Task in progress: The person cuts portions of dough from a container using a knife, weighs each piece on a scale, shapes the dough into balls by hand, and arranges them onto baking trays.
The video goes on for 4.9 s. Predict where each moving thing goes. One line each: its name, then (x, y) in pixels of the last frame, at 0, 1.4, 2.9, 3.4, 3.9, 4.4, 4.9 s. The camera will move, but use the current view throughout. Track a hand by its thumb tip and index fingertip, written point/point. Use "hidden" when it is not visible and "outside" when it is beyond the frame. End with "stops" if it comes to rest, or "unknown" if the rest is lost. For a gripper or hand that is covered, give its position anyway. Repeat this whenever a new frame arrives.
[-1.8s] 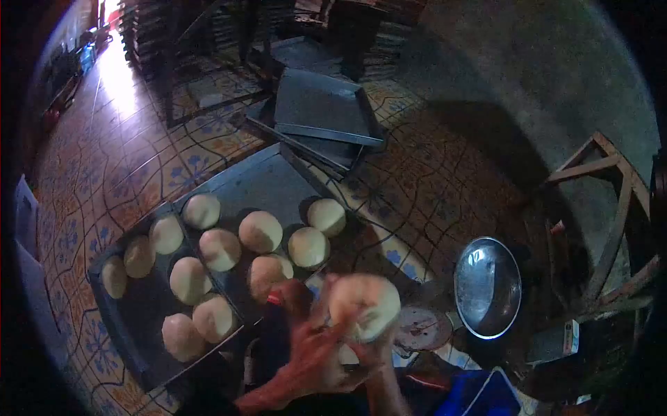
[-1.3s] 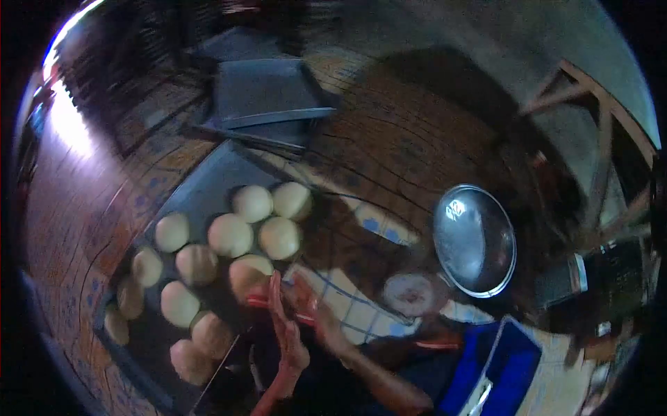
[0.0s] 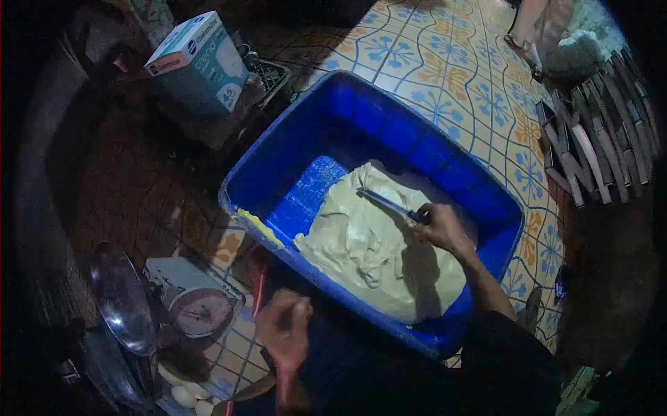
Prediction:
knife with dark handle: (398, 208) hidden (316, 318) (285, 330) (338, 248) (370, 212) (364, 217)
pale dough portion: hidden hidden (63, 297) (109, 299) (131, 313) stops
left hand: (304, 303)/(302, 301) (408, 181)/(397, 148) unknown
right hand: (420, 224)/(421, 216) (451, 178)/(449, 162) (375, 313)/(355, 300) (343, 279)/(333, 260) (390, 231)/(387, 211) (411, 207)/(407, 189) (405, 207)/(403, 190)

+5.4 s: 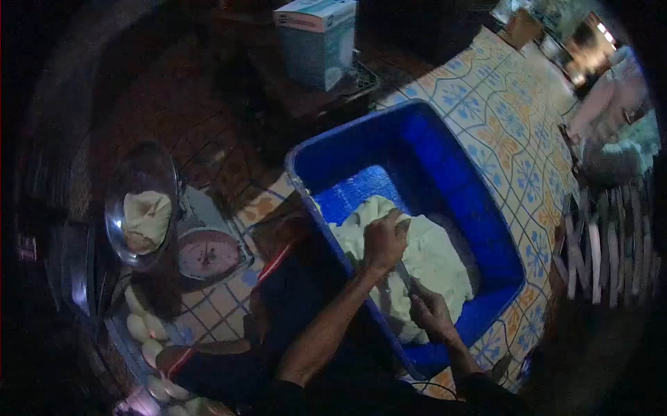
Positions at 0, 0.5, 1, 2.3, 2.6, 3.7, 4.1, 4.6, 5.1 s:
knife with dark handle: (406, 279) (406, 233) (401, 236) (398, 244) stops
pale dough portion: (146, 219) (146, 219) (146, 219) (146, 219) (146, 219) (135, 226) (135, 229) (106, 173) (235, 321)
small scrap of dough: (397, 223) (172, 224) hidden hidden hidden hidden hidden hidden hidden
left hand: (410, 222)/(405, 215) (185, 232)/(173, 205) (110, 275)/(104, 268) (222, 315)/(238, 316) (210, 317)/(223, 303) (142, 263)/(133, 254) (143, 243)/(135, 239) (124, 271)/(120, 260) (198, 333)/(209, 307)
right hand: (415, 293)/(409, 281) (409, 248)/(409, 231) (407, 251)/(407, 234) (318, 184)/(315, 179) (341, 202)/(326, 200) (152, 252)/(137, 251) (121, 220)/(120, 210) (103, 149)/(94, 145) (229, 302)/(234, 292)

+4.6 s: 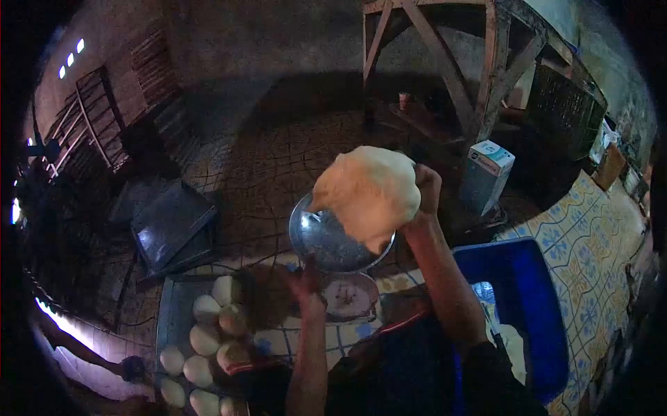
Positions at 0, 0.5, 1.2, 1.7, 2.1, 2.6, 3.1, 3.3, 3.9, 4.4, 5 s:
pale dough portion: (368, 193) (374, 347) (367, 349) (398, 345) (400, 347) (399, 358) (423, 358) (443, 363) (381, 367) (394, 338) (330, 364)
left hand: (306, 264)/(291, 254) (334, 343)/(348, 330) (333, 336)/(348, 328) (366, 335)/(375, 321) (376, 331)/(395, 327) (387, 334)/(392, 324) (426, 364)/(424, 341) (435, 371)/(434, 345) (363, 361)/(376, 347) (375, 333)/(372, 320) (319, 372)/(308, 331)
right hand: (407, 183)/(399, 175) (387, 328)/(382, 326) (383, 321)/(382, 331) (417, 318)/(411, 320) (414, 321)/(410, 330) (401, 339)/(398, 347) (421, 341)/(423, 336) (447, 322)/(450, 330) (482, 323)/(496, 305) (399, 320)/(402, 321) (329, 339)/(334, 342)

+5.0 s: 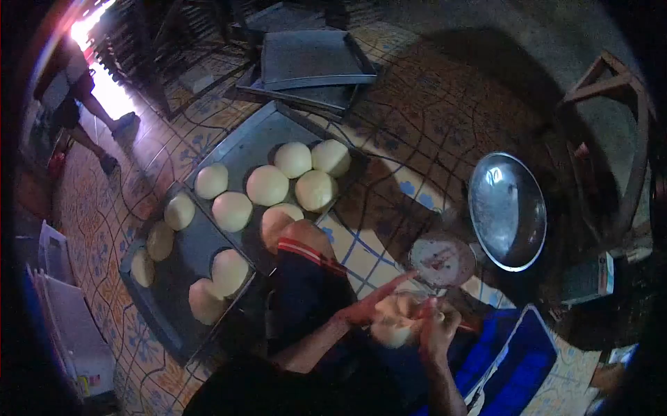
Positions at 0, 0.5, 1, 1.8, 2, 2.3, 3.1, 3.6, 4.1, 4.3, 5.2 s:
knife with dark handle: (486, 391) (486, 391) (486, 391) (486, 391) (486, 391) (480, 390) outside (514, 410) (491, 394) (458, 415) (476, 361)
pale dough portion: (396, 318) (385, 279) (244, 142) hidden hidden hidden hidden hidden hidden hidden hidden
pale dough chunk: hidden hidden hidden hidden hidden hidden hidden hidden (483, 398) (506, 390) (622, 278)
left hand: (394, 326)/(408, 272) (391, 286)/(390, 263) (203, 220)/(182, 195) (476, 308)/(476, 293) (485, 326)/(480, 327) (499, 396)/(491, 393) (475, 382)/(487, 373) (486, 401)/(505, 378) (483, 402)/(488, 397) (512, 391)/(516, 384) (617, 296)/(636, 280)
right hand: (431, 302)/(427, 305) (399, 280)/(426, 239) (253, 150)/(256, 135) (438, 356)/(436, 322) (487, 384)/(492, 372) (474, 402)/(480, 398) outside outside (478, 414)/(492, 402) outside/(469, 415) (473, 390)/(478, 374)

